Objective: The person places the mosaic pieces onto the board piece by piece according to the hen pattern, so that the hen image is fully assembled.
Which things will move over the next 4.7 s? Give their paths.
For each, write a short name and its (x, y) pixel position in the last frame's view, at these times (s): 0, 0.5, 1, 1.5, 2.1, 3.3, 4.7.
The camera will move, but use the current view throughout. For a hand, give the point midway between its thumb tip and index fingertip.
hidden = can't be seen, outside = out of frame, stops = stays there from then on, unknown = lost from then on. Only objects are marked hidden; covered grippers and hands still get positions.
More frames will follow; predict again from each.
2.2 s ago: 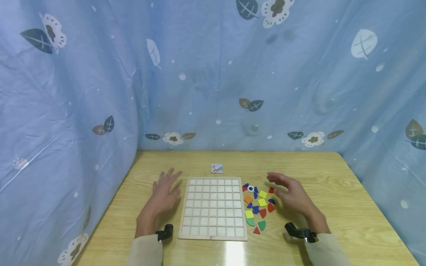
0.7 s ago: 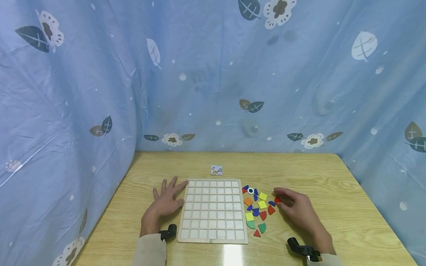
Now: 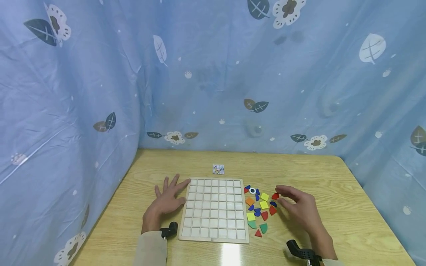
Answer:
red quarter-circle piece: (276, 196) (247, 183) (219, 178) (203, 184) (200, 190) stops
right hand: (279, 194) (250, 182) (221, 178) (204, 183) (200, 188) (229, 194) (254, 189)

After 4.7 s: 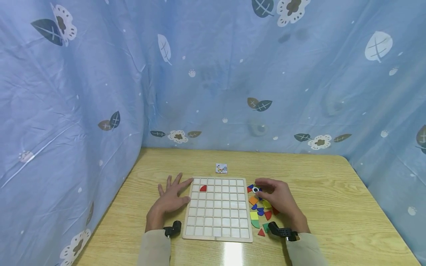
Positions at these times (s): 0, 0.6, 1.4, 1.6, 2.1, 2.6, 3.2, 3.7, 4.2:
white round eye piece: (256, 190) (256, 190) (243, 187) (235, 187) (216, 190) (205, 193) (203, 196) stops
right hand: (257, 189) (256, 190) (243, 187) (235, 187) (215, 190) (204, 193) (201, 195) (201, 198) (204, 201)

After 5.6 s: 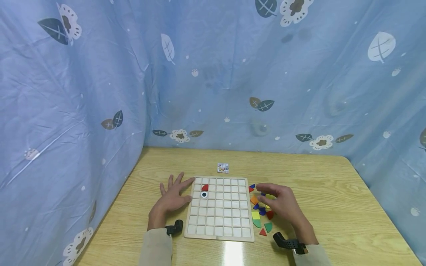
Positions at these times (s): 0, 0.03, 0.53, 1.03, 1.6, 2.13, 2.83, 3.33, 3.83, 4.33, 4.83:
red triangle piece: (251, 190) (251, 190) (251, 190) (251, 190) (250, 189) (253, 191) (251, 190) (231, 186) (209, 187) (199, 194) (197, 195)
right hand: (258, 194) (258, 193) (253, 190) (251, 190) (249, 190) (255, 193) (253, 189) (232, 186) (210, 187) (198, 194) (194, 196)

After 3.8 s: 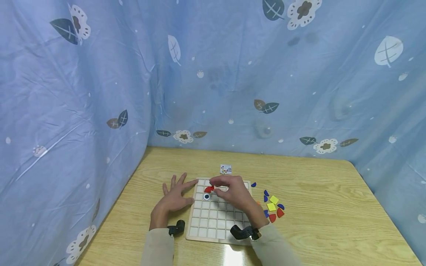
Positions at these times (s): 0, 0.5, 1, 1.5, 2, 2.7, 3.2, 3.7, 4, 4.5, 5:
red triangle piece: (212, 188) (202, 195) stops
yellow square piece: (274, 200) (274, 200) (274, 200) (274, 200) (274, 200) (274, 200) (274, 200) (274, 199) (274, 198) (263, 195) (242, 195)
right hand: (213, 188) (200, 194) (197, 197) (198, 199) (222, 201) (274, 201) (280, 200) (277, 200) (277, 199) (267, 195) (246, 194)

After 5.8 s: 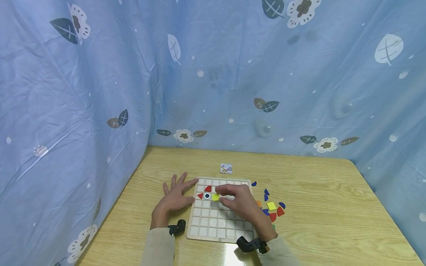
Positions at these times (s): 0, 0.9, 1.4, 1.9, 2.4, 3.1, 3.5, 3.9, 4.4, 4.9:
yellow square piece: (216, 197) (206, 203) stops
right hand: (218, 196) (206, 204) (206, 204) (213, 205) (245, 206) (278, 200) (276, 198) (275, 202) stops

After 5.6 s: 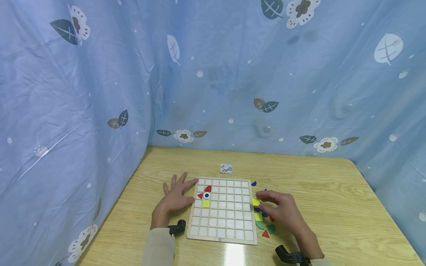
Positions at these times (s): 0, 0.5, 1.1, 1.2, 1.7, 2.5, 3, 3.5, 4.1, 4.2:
yellow square piece: (256, 202) (228, 205) (212, 208) (209, 209) (206, 211) stops
green quarter-circle piece: (272, 229) (272, 229) (272, 229) (272, 229) (272, 229) (272, 229) (272, 229) (272, 229) (280, 232) (280, 232)
right hand: (259, 202) (230, 204) (213, 207) (211, 208) (206, 212) (207, 212) (239, 211) (267, 224) (281, 231) (281, 231)

